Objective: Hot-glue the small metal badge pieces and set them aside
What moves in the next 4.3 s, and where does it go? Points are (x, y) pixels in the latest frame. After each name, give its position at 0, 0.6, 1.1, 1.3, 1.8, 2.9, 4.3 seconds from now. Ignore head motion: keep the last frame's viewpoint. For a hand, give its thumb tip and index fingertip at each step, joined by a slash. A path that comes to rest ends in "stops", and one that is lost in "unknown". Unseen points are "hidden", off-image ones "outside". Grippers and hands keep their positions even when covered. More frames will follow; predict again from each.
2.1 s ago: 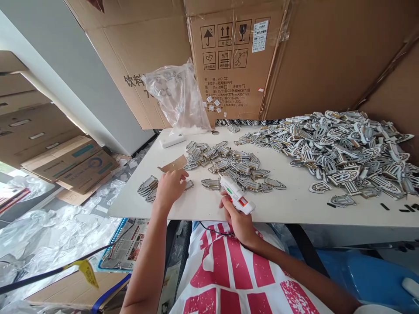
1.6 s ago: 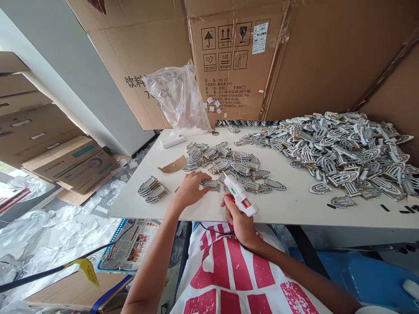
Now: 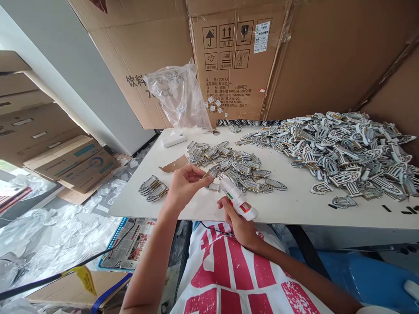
small arch-shaped metal badge: (211, 174) (214, 176) (212, 176) (210, 176) (201, 164) (209, 183) (211, 175)
left hand: (215, 179)/(206, 178) (217, 179)/(209, 181) (212, 179)/(209, 180) (209, 179)/(207, 181) (208, 170)/(204, 165) (215, 177)/(212, 173) (217, 178)/(213, 174)
right hand: (223, 197)/(219, 206) (224, 196)/(224, 211) (223, 195)/(216, 197) (222, 195)/(215, 195) (224, 196)/(217, 195) (223, 196)/(218, 205) (223, 195)/(218, 202)

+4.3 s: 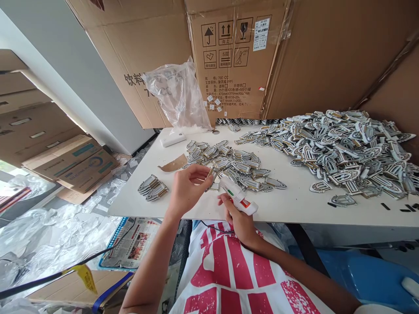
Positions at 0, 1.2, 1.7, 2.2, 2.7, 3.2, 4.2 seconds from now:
small arch-shaped metal badge: (210, 174) (188, 188) (183, 188) (178, 187) hidden hidden hidden
small arch-shaped metal badge: (214, 186) (214, 186) (214, 186) (209, 186) (202, 180) (200, 167) (210, 173)
left hand: (216, 177)/(212, 173) (187, 189)/(189, 186) (196, 180)/(198, 180) (211, 189)/(215, 186) (210, 183)/(211, 180) (208, 171)/(205, 167) (214, 176)/(203, 178)
right hand: (223, 194)/(218, 202) (222, 194)/(220, 195) (223, 193)/(223, 199) (224, 192)/(225, 200) (224, 192)/(224, 202) (222, 195)/(220, 206) (223, 193)/(226, 209)

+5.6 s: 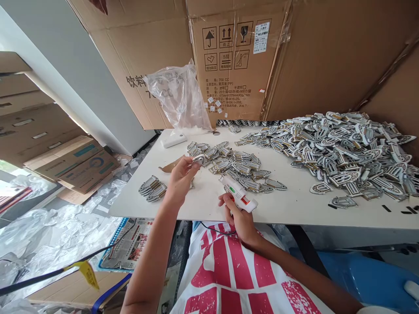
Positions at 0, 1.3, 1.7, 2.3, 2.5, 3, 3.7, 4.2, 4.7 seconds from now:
white glue applicator with red and green label: (239, 194) (235, 195) (235, 195) (235, 194) (233, 195) (243, 191) (247, 190) (246, 190) (242, 192)
small arch-shaped metal badge: (198, 161) (211, 183) (211, 184) (212, 183) (208, 182) (203, 190) hidden hidden hidden
small arch-shaped metal badge: hidden hidden hidden hidden hidden hidden hidden (218, 184) (210, 175)
left hand: (202, 163)/(199, 162) (215, 177)/(212, 169) (215, 178)/(212, 170) (214, 178)/(211, 171) (211, 179)/(211, 172) (204, 188)/(208, 183) (219, 185)/(230, 176) (219, 188)/(220, 187) (218, 173)/(212, 176)
right hand: (225, 194)/(220, 200) (222, 196)/(219, 206) (221, 196)/(222, 210) (221, 195)/(219, 206) (220, 194)/(217, 200) (228, 192)/(224, 194) (232, 190)/(229, 196) (231, 190)/(230, 196) (228, 191)/(224, 199)

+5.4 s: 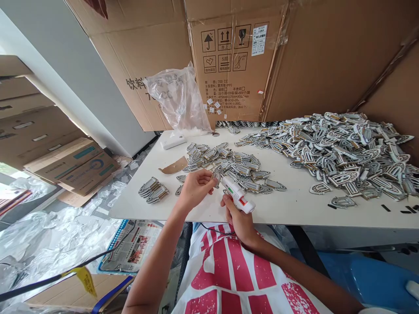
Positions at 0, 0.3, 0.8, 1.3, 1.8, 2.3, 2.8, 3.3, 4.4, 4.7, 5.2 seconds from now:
white glue applicator with red and green label: (237, 194) (238, 195) (236, 191) (235, 194) (235, 195) (233, 195) (234, 195) (234, 194) (241, 193) (248, 195) (248, 196)
small arch-shaped metal badge: (215, 176) (216, 175) (205, 179) (210, 168) (193, 172) (207, 183) (209, 183) (209, 183) (202, 178) (203, 181) hidden
left hand: (221, 180)/(216, 182) (219, 180)/(216, 182) (209, 178)/(213, 181) (209, 172)/(208, 172) (205, 171)/(200, 167) (213, 175)/(209, 168) (214, 177)/(210, 170) (214, 178)/(211, 170) (206, 175)/(206, 170) (204, 180)/(207, 177) (214, 182)/(225, 178)
right hand: (224, 193)/(224, 205) (222, 194)/(225, 207) (223, 192)/(222, 203) (223, 194)/(220, 204) (223, 194)/(221, 204) (222, 194)/(219, 208) (221, 195)/(222, 210) (221, 195)/(224, 209) (227, 193)/(223, 198) (233, 192)/(229, 202) (234, 191)/(229, 201)

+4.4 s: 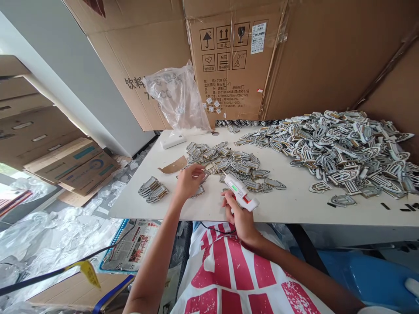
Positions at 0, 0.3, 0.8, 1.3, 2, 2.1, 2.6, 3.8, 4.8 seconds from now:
small arch-shaped metal badge: hidden hidden hidden (220, 185) (214, 173) (213, 173) (215, 174) (214, 174) (211, 171)
left hand: (205, 174)/(206, 169) (203, 180)/(206, 176) (213, 181)/(224, 177) (221, 186)/(219, 189) (219, 177)/(214, 177) (218, 175)/(213, 176) (220, 177)/(215, 177) (221, 175)/(215, 178) (214, 174)/(213, 175)
right hand: (226, 192)/(223, 197) (232, 191)/(228, 201) (233, 190)/(229, 200) (231, 190)/(230, 202) (227, 192)/(223, 203) stops

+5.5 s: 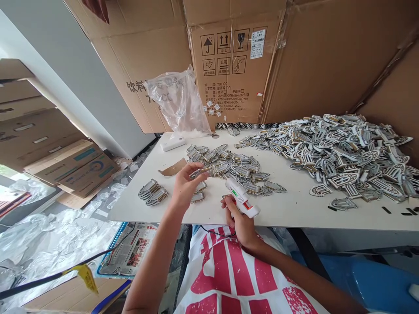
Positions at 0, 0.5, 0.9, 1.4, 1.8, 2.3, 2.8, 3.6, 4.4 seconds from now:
small arch-shaped metal badge: (198, 173) (210, 183) (212, 183) (212, 185) (211, 183) (191, 177) (181, 179) (194, 189) (195, 189)
left hand: (211, 173)/(205, 168) (215, 178)/(212, 171) (215, 179)/(213, 173) (216, 181)/(213, 175) (215, 180)/(212, 174) (204, 174)/(203, 170) (187, 177)/(187, 177) (193, 189)/(194, 189) (194, 186)/(194, 182)
right hand: (227, 196)/(223, 207) (224, 197)/(219, 207) (224, 197)/(219, 208) (222, 198)/(224, 212) (222, 196)/(220, 207) (222, 196)/(217, 200) stops

